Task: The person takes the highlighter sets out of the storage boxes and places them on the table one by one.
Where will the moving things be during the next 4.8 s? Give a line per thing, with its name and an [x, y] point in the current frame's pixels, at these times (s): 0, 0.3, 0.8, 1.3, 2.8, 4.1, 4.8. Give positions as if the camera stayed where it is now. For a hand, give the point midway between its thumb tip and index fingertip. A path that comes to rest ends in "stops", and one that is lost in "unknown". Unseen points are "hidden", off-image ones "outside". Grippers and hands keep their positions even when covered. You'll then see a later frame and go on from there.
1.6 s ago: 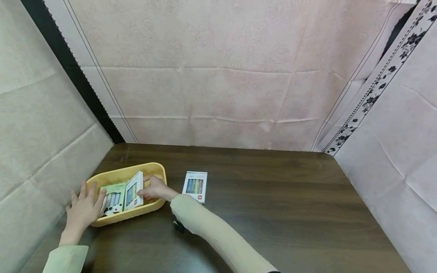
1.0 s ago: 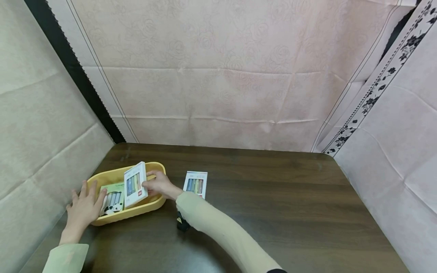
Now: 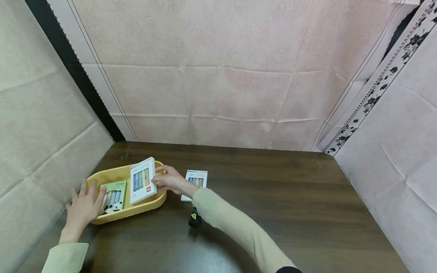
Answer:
white highlighter box: [143, 180] [145, 180] [153, 181] [159, 181] [184, 182] [211, 182] [217, 184]
right hand: [150, 176] [154, 176] [161, 178] [167, 178] [193, 179] [220, 180] [225, 183]

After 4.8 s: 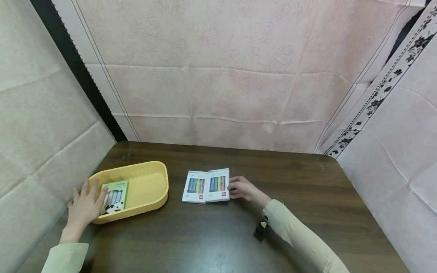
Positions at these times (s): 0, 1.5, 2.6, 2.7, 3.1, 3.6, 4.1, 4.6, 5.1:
left hand: [99, 183] [87, 182] [91, 182] stops
right hand: [227, 184] [227, 187] [226, 185] [226, 185] [226, 184] [220, 180] [208, 178] [192, 177] [178, 177]

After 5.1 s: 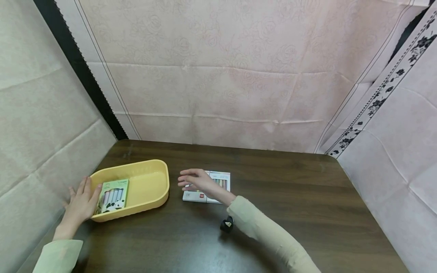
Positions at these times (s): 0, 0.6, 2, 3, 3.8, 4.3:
right hand: [179, 176] [165, 177] [139, 180] [131, 188] [128, 185] [128, 180]

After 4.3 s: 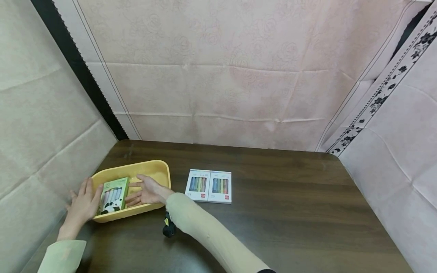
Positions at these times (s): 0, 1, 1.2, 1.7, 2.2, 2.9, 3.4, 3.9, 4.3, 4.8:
green panda highlighter box: [113, 196] [118, 195] [121, 195] [128, 193] [130, 193] [130, 191] [131, 189] [134, 187] [137, 185] [140, 184]
right hand: [129, 180] [127, 185] [130, 184] [135, 187] [134, 194] [135, 190] [136, 186] [141, 183] [144, 181] [148, 180]

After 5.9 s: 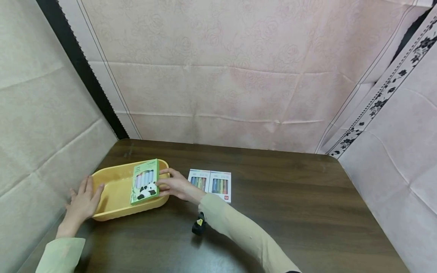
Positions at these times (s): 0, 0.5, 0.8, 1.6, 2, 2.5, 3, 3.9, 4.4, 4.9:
green panda highlighter box: [145, 182] [150, 181] [155, 178] [168, 178] [174, 177] [184, 178] [198, 182] [219, 185] [229, 186] [238, 187]
right hand: [155, 178] [160, 177] [165, 174] [178, 175] [184, 175] [194, 176] [208, 180] [228, 184] [239, 186] [248, 187]

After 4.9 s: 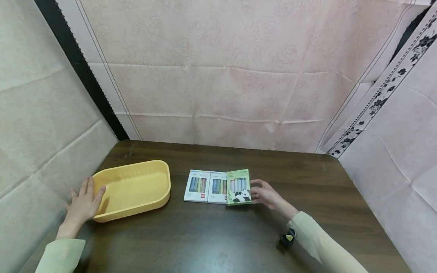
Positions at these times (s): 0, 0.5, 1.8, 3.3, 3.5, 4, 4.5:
right hand: [248, 187] [253, 187] [253, 188] [258, 189] [260, 190] [265, 191] unknown

